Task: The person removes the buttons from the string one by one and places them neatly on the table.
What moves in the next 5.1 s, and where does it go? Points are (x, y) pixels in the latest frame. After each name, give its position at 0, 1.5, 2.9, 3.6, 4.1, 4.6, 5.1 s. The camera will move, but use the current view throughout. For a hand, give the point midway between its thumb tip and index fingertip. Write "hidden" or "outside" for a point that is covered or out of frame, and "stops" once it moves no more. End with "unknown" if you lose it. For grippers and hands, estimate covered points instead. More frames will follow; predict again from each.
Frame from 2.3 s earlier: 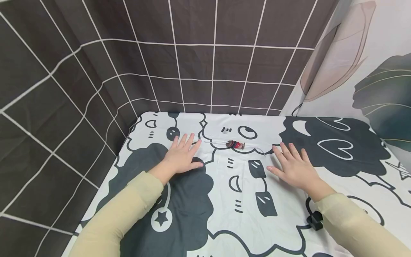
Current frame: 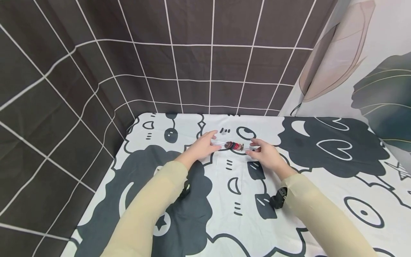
left hand: (222, 138) (228, 143) (234, 144) (233, 145) (233, 145) (233, 144) (234, 142)
right hand: (252, 145) (245, 145) (242, 149) (239, 146) (237, 144) (237, 143) (238, 139)

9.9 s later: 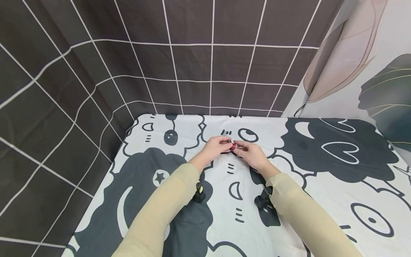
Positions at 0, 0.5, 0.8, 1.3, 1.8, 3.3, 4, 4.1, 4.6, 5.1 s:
left hand: (235, 142) (236, 142) (237, 143) (237, 143) (236, 143) (234, 146) (233, 146) (233, 146) (230, 146) (227, 145)

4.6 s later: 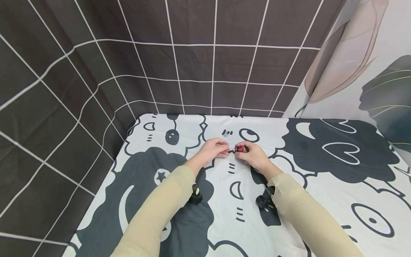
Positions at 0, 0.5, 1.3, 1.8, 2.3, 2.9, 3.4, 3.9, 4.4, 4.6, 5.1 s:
brown button: (222, 144) (218, 144) (214, 143) (210, 142) (207, 142) (202, 142) (198, 141) (194, 141) (188, 142) (186, 143) (183, 143)
left hand: (231, 146) (228, 145) (223, 144) (219, 144) (216, 144) (212, 144) (208, 142) (203, 142) (195, 143) (193, 144) (189, 144)

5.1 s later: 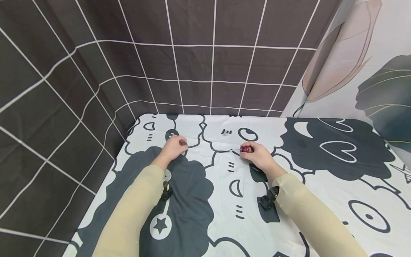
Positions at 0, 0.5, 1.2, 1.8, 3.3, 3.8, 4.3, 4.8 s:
left hand: (189, 143) (189, 145) (191, 140) (202, 140) (221, 145) (226, 145) (230, 147) (235, 146)

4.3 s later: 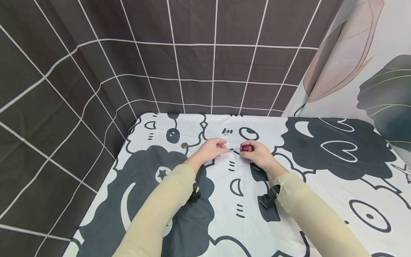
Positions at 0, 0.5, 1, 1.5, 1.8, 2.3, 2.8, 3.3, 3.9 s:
dark red button: hidden hidden hidden (233, 147) (233, 148) (230, 146) (224, 144) (221, 144) (216, 143)
left hand: (231, 146) (236, 146) (241, 148) (243, 149) (243, 150) (241, 150) (234, 146) (231, 146) (225, 144)

